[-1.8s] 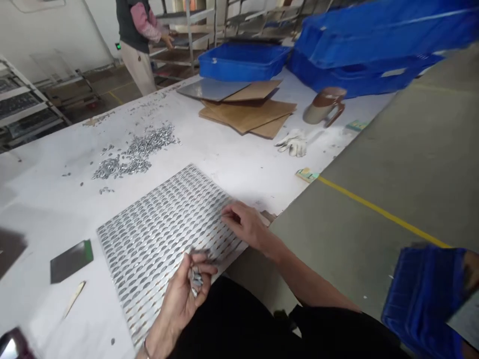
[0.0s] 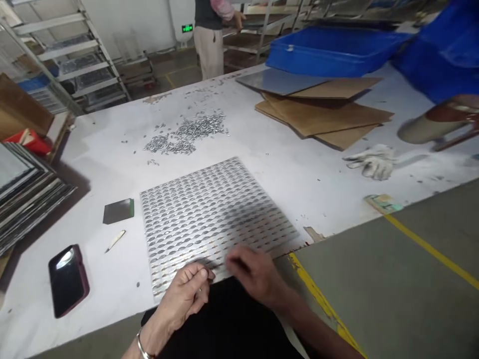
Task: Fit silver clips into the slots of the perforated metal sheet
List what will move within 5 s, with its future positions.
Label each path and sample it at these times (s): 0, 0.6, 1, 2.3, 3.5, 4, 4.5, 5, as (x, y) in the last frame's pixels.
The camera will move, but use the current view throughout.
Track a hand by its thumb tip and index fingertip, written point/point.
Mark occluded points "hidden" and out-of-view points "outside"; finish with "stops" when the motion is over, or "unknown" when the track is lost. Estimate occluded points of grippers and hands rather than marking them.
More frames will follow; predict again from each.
handful of small silver clips: (191, 290) (149, 319) hidden hidden (158, 301) (145, 309) (132, 317) (130, 314)
left hand: (207, 267)/(212, 281) (153, 291)/(156, 302) (151, 295)/(156, 305) unknown
right hand: (231, 260)/(231, 265) (156, 300)/(157, 300) (154, 298)/(154, 297) (160, 268)/(157, 267) (168, 300)/(167, 295) (179, 274)/(177, 273) (168, 264)/(167, 268) (187, 254)/(185, 257)

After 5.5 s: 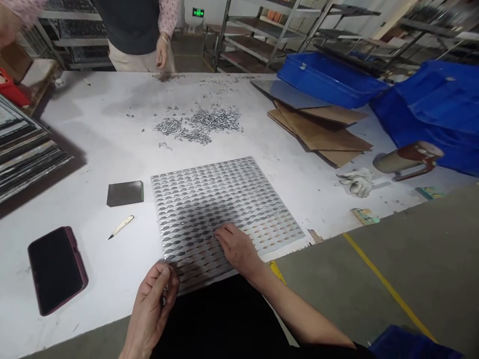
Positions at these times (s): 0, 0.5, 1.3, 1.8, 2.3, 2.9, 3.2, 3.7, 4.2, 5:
handful of small silver clips: (164, 296) hidden hidden (162, 310) hidden hidden hidden (187, 297) (201, 283) hidden
left hand: (169, 269)/(171, 280) (187, 265)/(195, 263) (188, 283)/(186, 298) (173, 276)/(174, 270) (178, 280)/(179, 276) (188, 277)/(185, 285) (173, 271)/(175, 285) (163, 259)/(191, 251) (199, 278)/(200, 291) (185, 267)/(191, 277)
right hand: (218, 234)/(214, 239) (194, 288)/(196, 284) (195, 287)/(192, 290) (197, 251)/(195, 256) (200, 260)/(198, 258) (202, 270)/(201, 273) (205, 245)/(204, 249) (198, 294)/(193, 292) (208, 284)/(200, 280) (214, 241)/(212, 239)

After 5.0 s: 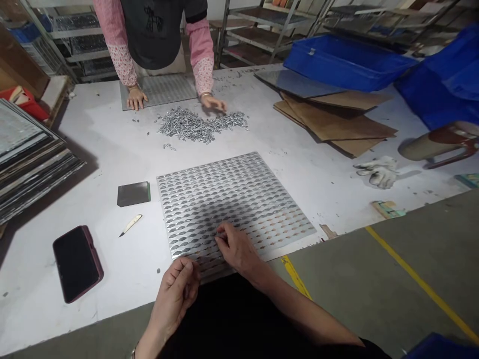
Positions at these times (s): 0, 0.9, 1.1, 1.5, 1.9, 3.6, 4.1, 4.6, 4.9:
handful of small silver clips: hidden hidden hidden hidden hidden (180, 144) (186, 182) (195, 234) (202, 274)
left hand: (190, 261)/(196, 270) (183, 252)/(193, 249) (179, 255)/(187, 253) (178, 256)/(184, 255) (178, 256)/(184, 255) unknown
right hand: (219, 237)/(217, 235) (232, 248)/(227, 243) (233, 238)/(227, 234) (227, 234)/(225, 238) (226, 233)/(225, 237) (173, 138)/(172, 142) (204, 274)/(206, 274) (221, 280)/(214, 278) (244, 241)/(236, 237)

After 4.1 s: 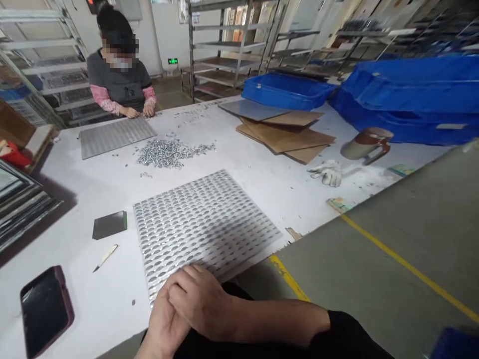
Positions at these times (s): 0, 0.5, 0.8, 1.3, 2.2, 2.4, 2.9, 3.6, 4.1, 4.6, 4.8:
handful of small silver clips: (157, 208) (165, 257) (172, 298) (178, 307) (189, 298) (195, 289) (186, 294) (201, 287) (194, 291) (201, 289) (195, 286)
left hand: (182, 277)/(177, 281) (195, 282)/(187, 281) (175, 276)/(185, 280) (182, 280)/(188, 294) (195, 280)/(199, 271) (202, 279)/(204, 270) (193, 277)/(196, 280) (205, 263)/(209, 270) (201, 272)/(201, 282) (205, 266)/(206, 271) (203, 266)/(201, 274)
right hand: (175, 297)/(176, 297) (181, 298)/(177, 298) (211, 257)/(205, 255) (211, 247)/(210, 252) (204, 277)/(197, 276) (206, 282)/(201, 284) (217, 242)/(218, 248) (213, 274)/(208, 272) (207, 276)/(207, 277) (228, 240)/(224, 240) (225, 238)/(223, 242)

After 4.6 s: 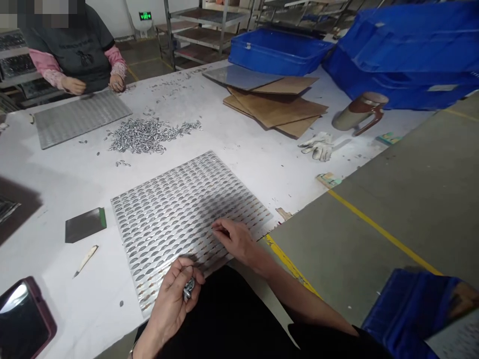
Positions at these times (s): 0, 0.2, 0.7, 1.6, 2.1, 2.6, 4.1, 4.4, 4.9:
handful of small silver clips: (189, 289) (183, 288) (188, 292) (181, 287) (198, 285) (199, 276) (213, 270) (208, 272) (204, 271)
left hand: (192, 265)/(194, 269) (189, 265)/(189, 273) (191, 270)/(194, 252) (185, 263)/(188, 272) (206, 266)/(205, 262) (208, 263)/(207, 270) (218, 254)/(216, 253) (214, 257)/(215, 254) (212, 255)/(209, 252)
right hand: (217, 231)/(213, 231) (213, 229)/(211, 233) (199, 272)/(194, 271) (220, 223)/(218, 226) (215, 264)/(213, 264) (218, 264)/(213, 262) (227, 252)/(224, 255) (238, 214)/(237, 219) (237, 215)/(234, 212)

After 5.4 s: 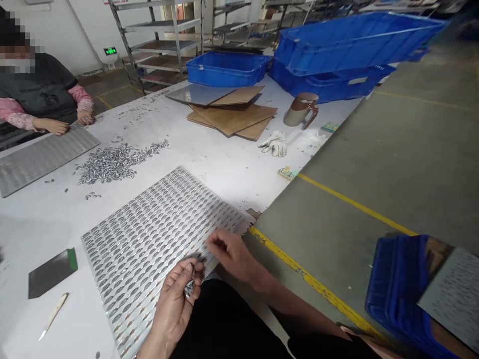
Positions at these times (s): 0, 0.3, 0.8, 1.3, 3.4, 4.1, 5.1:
handful of small silver clips: (189, 287) (181, 294) (187, 293) (195, 283) hidden outside outside
left hand: (193, 267)/(195, 264) (188, 275)/(188, 267) (190, 271)/(192, 275) (203, 265)/(202, 267) unknown
right hand: (211, 242)/(212, 248) (218, 218)/(217, 221) (217, 216)/(215, 217) (209, 258)/(210, 264) (201, 254)/(201, 256) outside (136, 334)/(134, 338)

